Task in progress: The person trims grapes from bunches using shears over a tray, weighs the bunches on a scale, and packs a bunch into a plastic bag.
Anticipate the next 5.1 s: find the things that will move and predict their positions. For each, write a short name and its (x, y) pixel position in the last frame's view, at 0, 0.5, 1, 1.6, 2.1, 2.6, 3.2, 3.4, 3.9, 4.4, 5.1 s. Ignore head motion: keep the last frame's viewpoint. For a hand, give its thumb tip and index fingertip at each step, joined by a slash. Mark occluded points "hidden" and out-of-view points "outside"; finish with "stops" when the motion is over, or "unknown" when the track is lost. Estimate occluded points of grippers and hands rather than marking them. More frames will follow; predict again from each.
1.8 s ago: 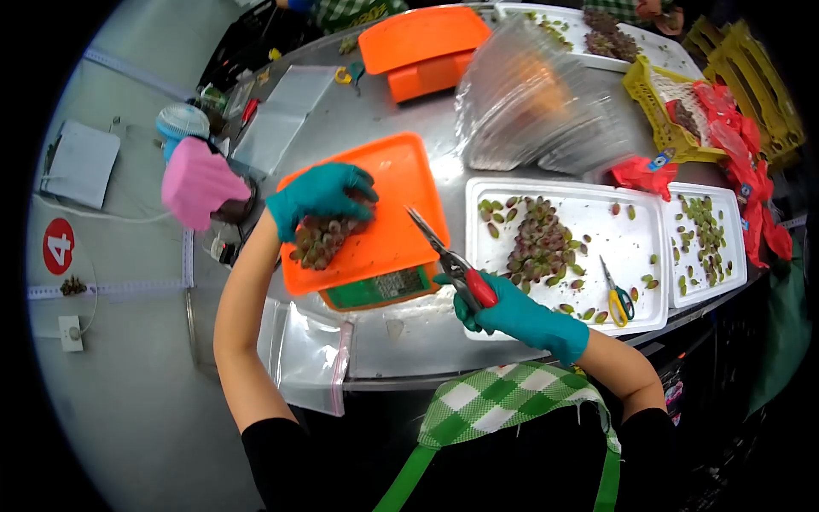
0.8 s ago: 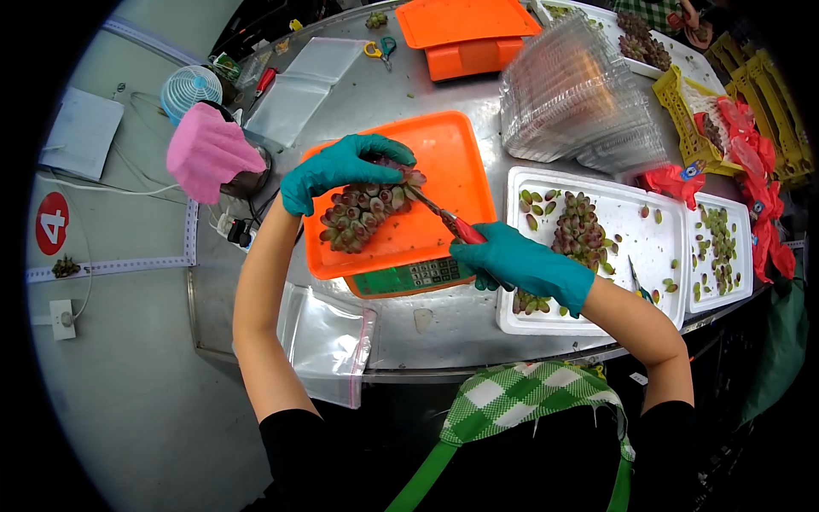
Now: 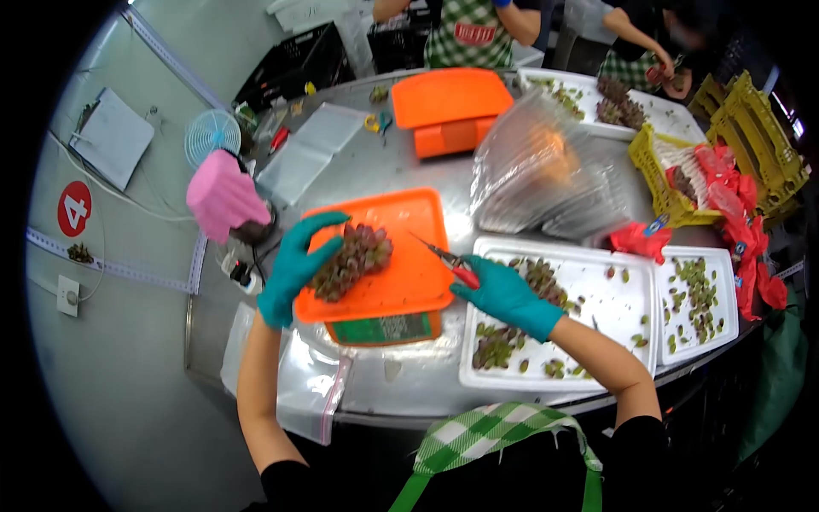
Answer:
red-handled shears: (454, 264) (455, 239) (434, 239) (431, 239) (430, 239) (424, 244) (428, 236) (436, 230) (413, 236) (409, 243) (409, 242)
left hand: (339, 244)/(342, 221) (424, 383)/(419, 374) (429, 392)/(425, 390) (429, 391)/(425, 390) (419, 369)/(416, 365) (390, 255)/(394, 230) (379, 254)/(384, 229) (375, 254)/(381, 230) (366, 250)/(373, 224) unknown
right hand: (453, 290)/(465, 265) (458, 261)/(469, 238) (451, 255)/(447, 231) (449, 253)/(440, 225) (449, 252)/(445, 223) (442, 256)/(441, 225) (451, 230)/(455, 229) (455, 229)/(458, 226) (431, 243)/(435, 226) (425, 262)/(425, 232) (422, 257)/(425, 236)

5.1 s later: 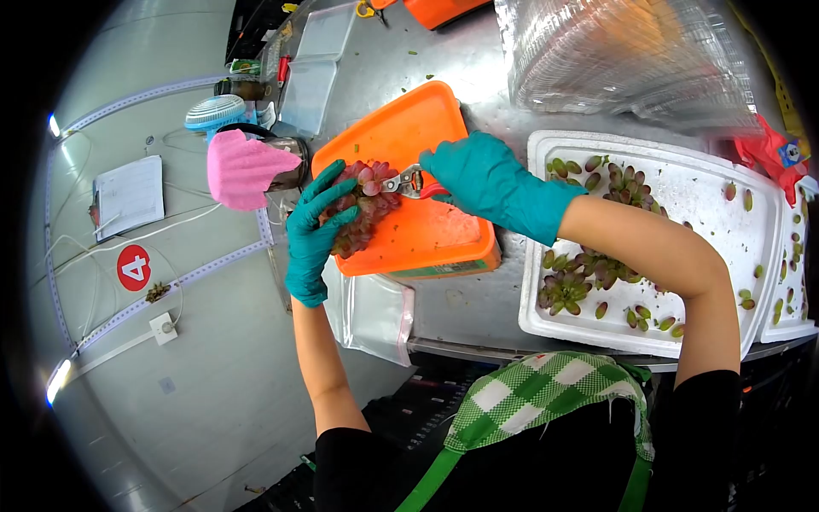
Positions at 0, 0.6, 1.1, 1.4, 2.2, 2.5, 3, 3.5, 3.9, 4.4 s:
red-handled shears: (413, 182) (447, 234) (635, 314) (639, 338) (586, 352) (463, 292) (405, 230) (406, 224) (415, 219) (592, 277)
small cluster of red grapes: (371, 180) (354, 238) (525, 306) (551, 322) (592, 289) (588, 296) (582, 306) stops
left hand: (355, 214)/(350, 180) (317, 234)/(327, 206) (484, 306)/(526, 284) (524, 327)/(554, 306) (601, 313)/(601, 293) (585, 351)/(588, 327) (532, 355)/(528, 338) (527, 351)/(526, 335) (529, 349)/(529, 334) (500, 341)/(495, 329)
right hand: (437, 197)/(434, 166) (492, 262)/(487, 217) (622, 346)/(651, 301) (621, 368)/(654, 325) (560, 396)/(588, 341) (448, 333)/(478, 313) (397, 272)/(440, 236) (404, 259)/(436, 230) (409, 262)/(448, 236) (562, 306)/(615, 268)

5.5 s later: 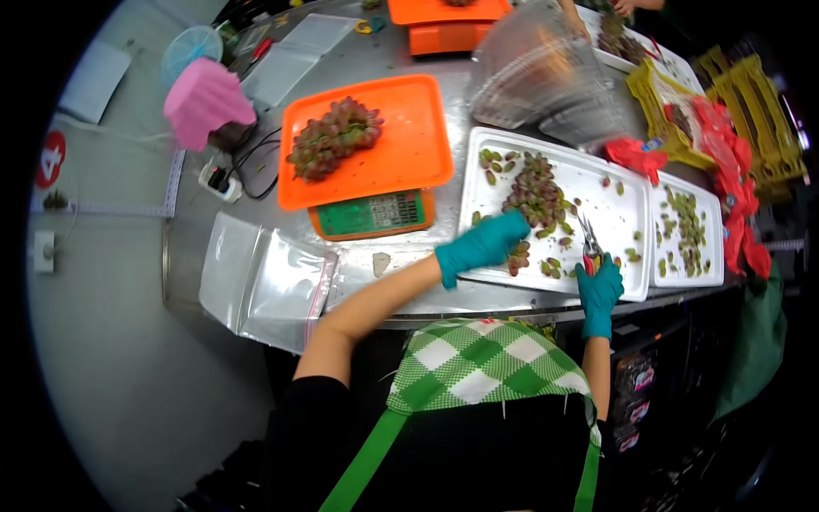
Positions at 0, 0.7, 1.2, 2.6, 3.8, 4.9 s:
clear plastic bag: (266, 280) (266, 280) (266, 280) (231, 276) (254, 224) (285, 163)
left hand: (517, 234)/(524, 233) (503, 302)/(514, 298) (485, 293)/(487, 278) (226, 298)/(230, 297) (200, 281)/(172, 264) (300, 234)/(266, 194)
right hand: (579, 268)/(606, 256) (573, 260)/(600, 245) (482, 242)/(485, 213) (234, 316)/(216, 275) (254, 262)/(230, 233) (274, 211)/(257, 181)

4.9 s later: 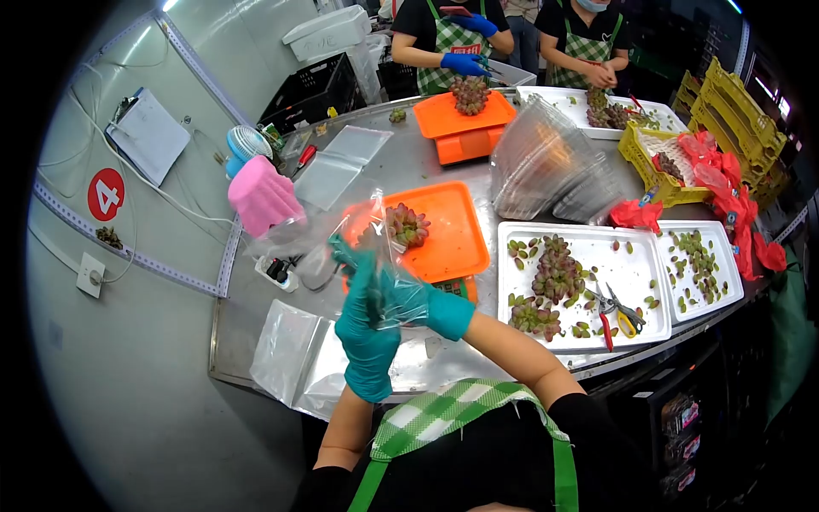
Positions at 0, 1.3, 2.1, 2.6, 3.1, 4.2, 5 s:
large bunch of red grapes: (395, 229) (395, 229) (395, 229) (395, 229) (390, 238) (540, 263) (595, 279)
clear plastic bag: (358, 253) (425, 199) (400, 199) (333, 155) (360, 170) (472, 113) (598, 178)
left hand: (387, 299)/(367, 265) (419, 321)/(413, 296) (357, 273)/(333, 256) (296, 206)/(302, 195) (362, 210)/(378, 202) (414, 95)/(413, 87) (625, 191)/(602, 147)
right hand: (358, 286)/(344, 262) (420, 153)/(417, 127) (356, 252)/(354, 208) (368, 309)/(352, 275) (388, 235)/(421, 231) (562, 254)/(534, 234) (644, 269)/(607, 246)

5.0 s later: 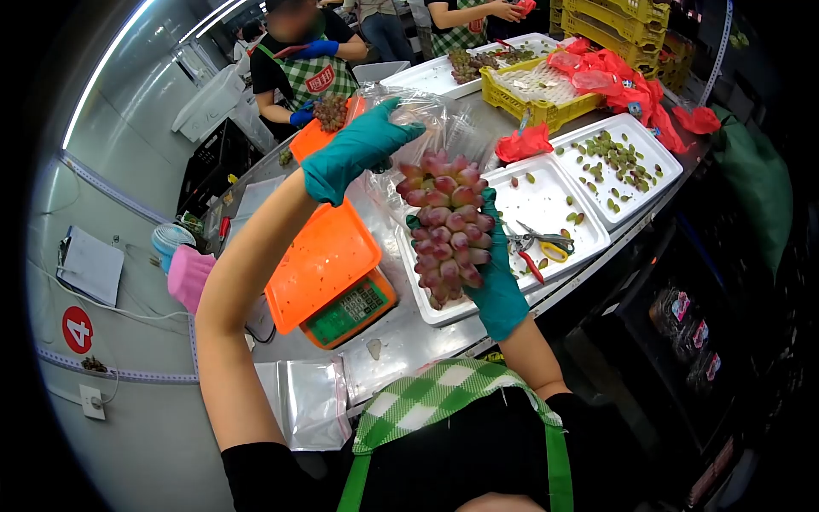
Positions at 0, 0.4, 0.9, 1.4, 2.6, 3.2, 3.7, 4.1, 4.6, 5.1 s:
large bunch of red grapes: (447, 225) (422, 236) (444, 234) (417, 249) (404, 174) (381, 156) (333, 249) (312, 254) (299, 256) (316, 262)
clear plastic bag: (412, 134) (404, 119) (408, 131) (395, 146) (420, 190) (417, 191) (399, 252) (370, 262) (356, 257) (355, 261)
left hand: (425, 132)/(402, 106) (446, 137)/(403, 99) (419, 182)/(416, 103) (434, 192)/(451, 157) (492, 319)/(523, 290) (356, 182)/(301, 146) (366, 237)/(341, 221) (304, 248)/(313, 219) (280, 255)/(290, 228) (297, 257)/(308, 234)
right hand: (488, 192)/(437, 189) (458, 196)/(426, 203) (475, 199)/(446, 202) (443, 205)/(425, 204) (459, 225)/(440, 215) (390, 127)/(393, 108) (337, 263)/(324, 217) (408, 332)/(364, 288) (523, 214)/(509, 214) (375, 300)/(359, 278)

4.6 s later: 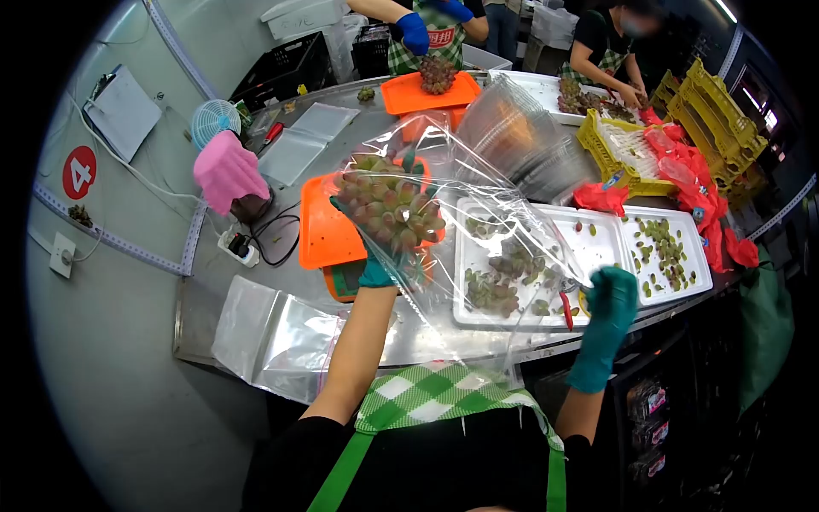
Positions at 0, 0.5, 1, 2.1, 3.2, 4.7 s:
large bunch of red grapes: (386, 205) (398, 218) (416, 231) (415, 230) (397, 219) (414, 221)
left hand: (362, 192)/(383, 169) (376, 202)/(395, 184) (404, 217)/(430, 206) (387, 215)/(416, 197) (372, 207)/(398, 190) (373, 211)/(401, 190)
right hand: (620, 275)/(607, 268) (481, 295)/(470, 265) (465, 258)/(455, 225) (472, 262)/(463, 236) (474, 290)/(479, 284) (539, 252)/(514, 236)

